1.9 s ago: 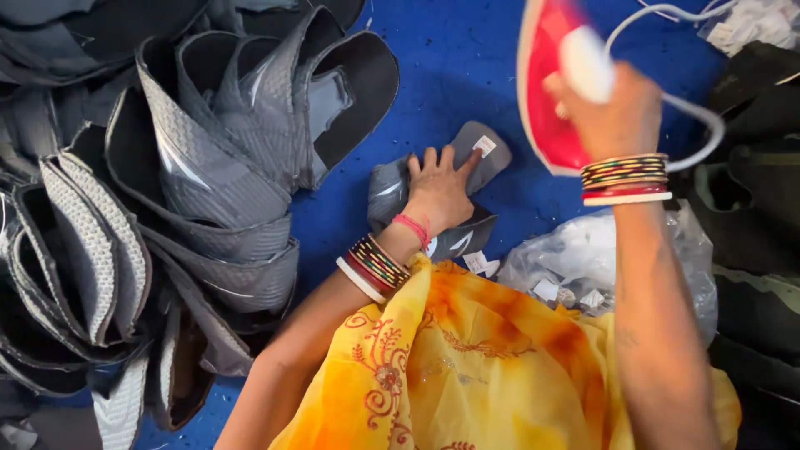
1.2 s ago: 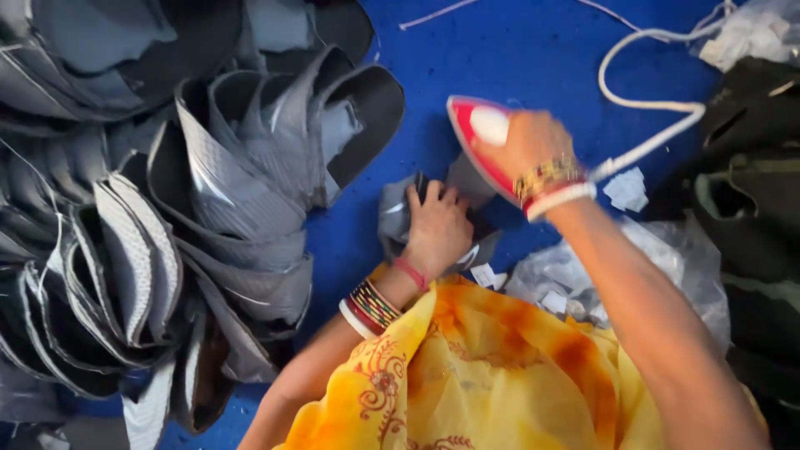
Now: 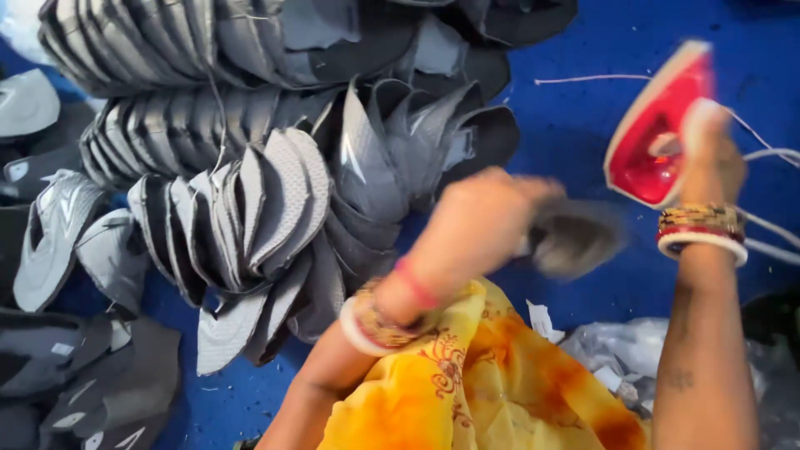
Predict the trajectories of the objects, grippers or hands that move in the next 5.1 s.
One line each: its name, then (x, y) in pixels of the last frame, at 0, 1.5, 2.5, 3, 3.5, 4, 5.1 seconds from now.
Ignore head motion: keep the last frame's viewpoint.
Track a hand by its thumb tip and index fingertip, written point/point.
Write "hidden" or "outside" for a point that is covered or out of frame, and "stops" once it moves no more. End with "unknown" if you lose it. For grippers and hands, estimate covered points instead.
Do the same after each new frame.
red and white electric iron: (660, 127) (731, 203) (731, 203) (731, 203) (731, 203) (731, 203) (632, 220)
grey shoe upper: (465, 148) (546, 215) (517, 254) (515, 254) (515, 255) (513, 252) (514, 262)
small white label: hidden hidden hidden (653, 319) (589, 228) (585, 213) hidden
left hand: (525, 234)/(558, 195) (562, 210)/(574, 171) (555, 276)/(578, 248) (553, 275)/(566, 243) (551, 273)/(563, 239) (562, 266)/(577, 212) (543, 278)/(546, 206)
right hand: (716, 105)/(668, 134) (524, 249)/(545, 213) (669, 394)/(665, 377) (668, 339)/(662, 332) (596, 229)/(600, 221) (593, 213)/(597, 208) (599, 209)/(636, 212)

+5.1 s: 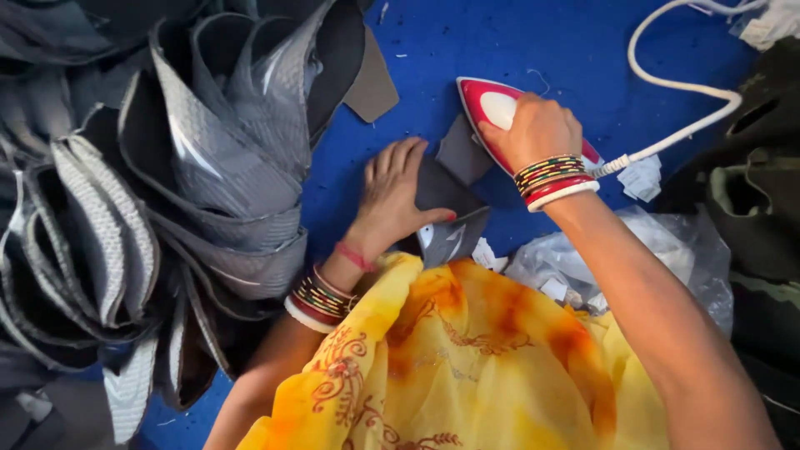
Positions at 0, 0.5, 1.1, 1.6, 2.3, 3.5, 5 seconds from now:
red and white electric iron: (519, 127) (488, 150) (484, 148) (594, 53) (608, 93) stops
grey shoe upper: (431, 202) (423, 210) (429, 209) outside hidden hidden hidden
grey shoe upper: (302, 75) (302, 75) (302, 75) (302, 75) (367, 39) (395, 65) (395, 65)
grey shoe upper: hidden hidden hidden hidden hidden (413, 214) (424, 190)
left hand: (450, 218)/(429, 140) (452, 225)/(412, 142) (454, 221)/(406, 140) outside (312, 36)/outside (446, 211)/(451, 195) (469, 204)/(488, 140)
right hand: (485, 125)/(522, 116) (454, 143)/(492, 134) (453, 141)/(493, 131) (633, 60)/(612, 56) (570, 175)/(567, 172) (477, 166)/(467, 137) (502, 131)/(505, 126)

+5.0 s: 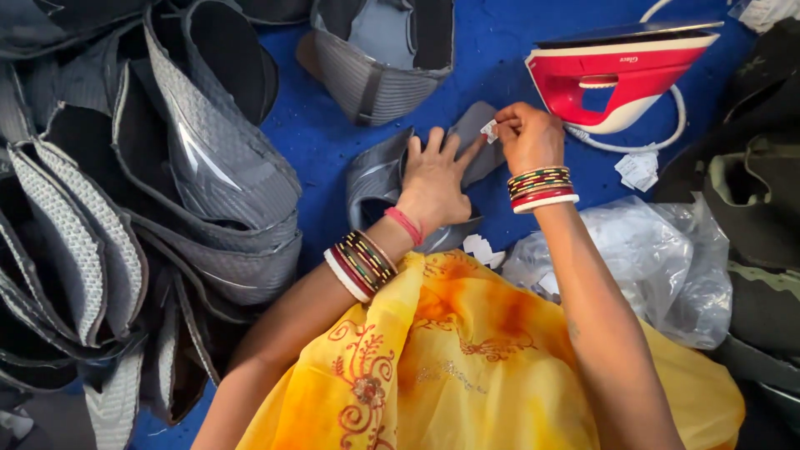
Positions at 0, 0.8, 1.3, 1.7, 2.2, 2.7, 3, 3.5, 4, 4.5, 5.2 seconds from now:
red and white electric iron: (612, 81) (591, 82) (527, 124) (508, 144) (516, 135) (608, 53) (615, 75) (625, 65) stops
grey shoe upper: (381, 56) (381, 56) (381, 56) (381, 56) (381, 56) (381, 56) (391, 51) (455, 94) (430, 187) (435, 182) (428, 174)
grey shoe upper: (415, 188) (417, 192) (413, 198) (410, 204) (415, 197) hidden hidden hidden hidden hidden hidden
small white label: hidden hidden hidden hidden hidden hidden hidden hidden hidden (485, 250) (495, 165)
left hand: (462, 202)/(482, 135) (466, 202)/(480, 142) (457, 214)/(453, 187) (455, 213)/(448, 193) (459, 225)/(454, 191) (43, 80)/outside (394, 39)/outside (417, 101)/(412, 77) (487, 195)/(483, 150) (441, 195)/(461, 163) (445, 198)/(459, 158)
right hand: (496, 126)/(499, 120) (580, 81)/(597, 82) (496, 104)/(539, 107) (476, 121)/(517, 126) (486, 113)/(530, 115) (663, 35)/(623, 31) (663, 108)/(633, 82) (462, 147)/(477, 119) (447, 170)/(436, 146) (487, 258)/(487, 244) (505, 162)/(501, 155)

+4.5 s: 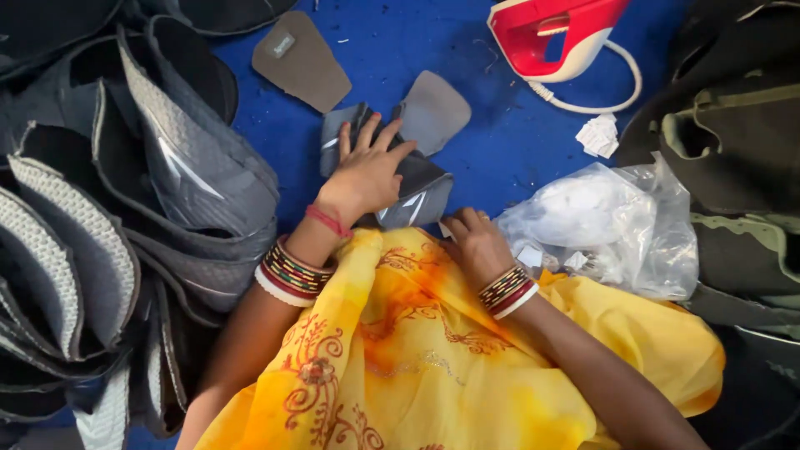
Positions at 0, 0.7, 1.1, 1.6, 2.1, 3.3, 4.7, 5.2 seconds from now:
red and white electric iron: (554, 35) (554, 35) (554, 35) (554, 35) (472, 85) (430, 125) (560, 50) (560, 50)
grey shoe upper: (390, 169) (382, 161) (376, 163) (378, 162) (375, 171) (364, 177) hidden hidden
grey shoe upper: (194, 144) (194, 144) (194, 144) (194, 144) (194, 144) (194, 144) (245, 168) (318, 98)
small white label: (446, 229) (445, 142) (419, 103) (420, 101) (419, 109) hidden hidden hidden
left hand: (396, 181)/(411, 145) (400, 182)/(408, 141) (404, 182)/(411, 114) (418, 174)/(417, 108) (415, 179)/(415, 115) (403, 185)/(393, 157) (201, 162)/(177, 63) (241, 80)/(206, 26)
right hand: (449, 237)/(447, 223) (453, 138)/(449, 132) (425, 91)/(422, 80) (506, 88)/(544, 81) (442, 76)/(490, 63) (401, 122)/(437, 107) (487, 148)/(489, 148) (300, 196)/(309, 181)

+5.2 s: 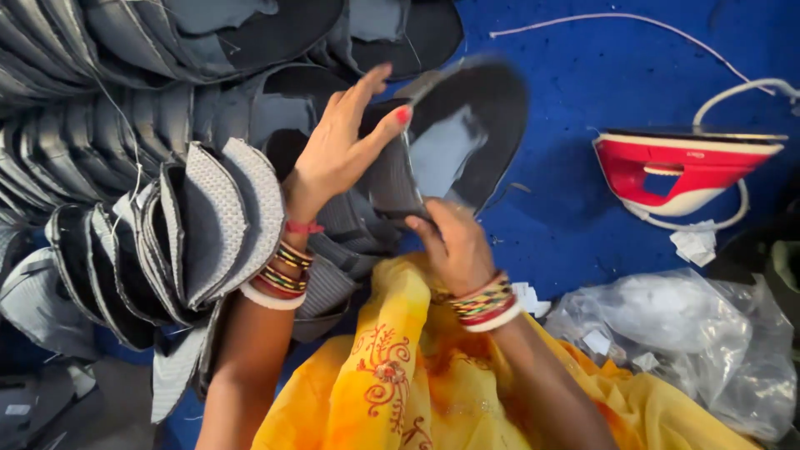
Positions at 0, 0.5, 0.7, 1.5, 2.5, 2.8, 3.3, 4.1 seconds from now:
red and white electric iron: (681, 171) (681, 171) (681, 171) (681, 171) (681, 171) (690, 136) (576, 165) (541, 167)
grey shoe upper: (444, 144) (497, 193) (492, 230) (479, 216) (474, 212) (475, 213) (470, 213) (470, 226)
small white label: hidden hidden hidden (556, 256) (535, 169) (532, 171) (531, 170) hidden
left hand: (399, 121)/(385, 74) (540, 225)/(503, 154) (535, 223)/(542, 175) (496, 230)/(517, 193) (507, 220)/(527, 172) (514, 226)/(528, 175) (496, 221)/(513, 183) (490, 262)/(467, 162)
right hand: (409, 224)/(419, 213) (460, 231)/(469, 180) (505, 208)/(498, 177) (555, 255)/(559, 244) (582, 182)/(605, 186) (667, 164)/(695, 160) (543, 152)/(586, 151) (513, 154)/(549, 152)

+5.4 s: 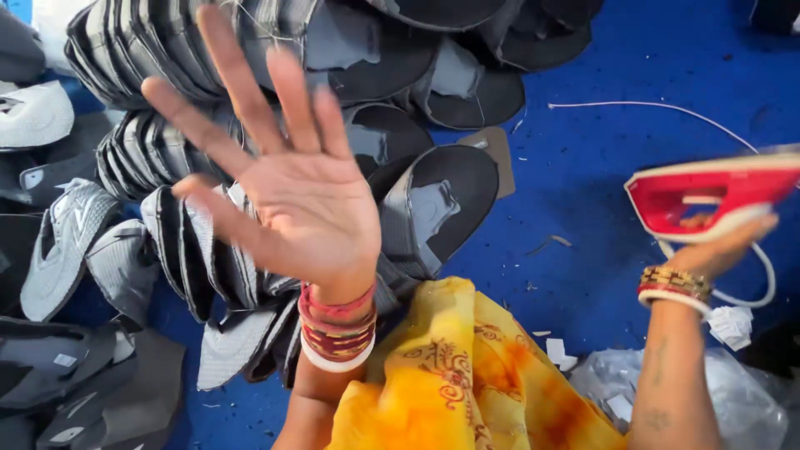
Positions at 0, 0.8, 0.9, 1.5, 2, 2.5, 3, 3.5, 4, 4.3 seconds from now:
grey shoe upper: (438, 210) (549, 189) (537, 206) (517, 248) (526, 251) (514, 245) (505, 242) stops
small white label: hidden hidden hidden hidden hidden hidden hidden hidden (765, 308) (600, 241)
left hand: (379, 120)/(286, 58) (528, 214)/(526, 194) (547, 255)/(543, 220) (544, 280)/(542, 276) (540, 278)/(569, 229) (549, 283)/(554, 257) (544, 263)/(541, 242) (544, 262)/(542, 240) (544, 263)/(546, 237) (542, 263)/(557, 228)
right hand: (767, 217)/(730, 193) (503, 243)/(539, 208) (494, 245)/(516, 213) (613, 269)/(617, 248) (748, 332)/(762, 323) (740, 317)/(758, 308) (775, 329)/(778, 328) (772, 334)/(783, 325) (766, 313)/(770, 309) (616, 249)/(615, 244)

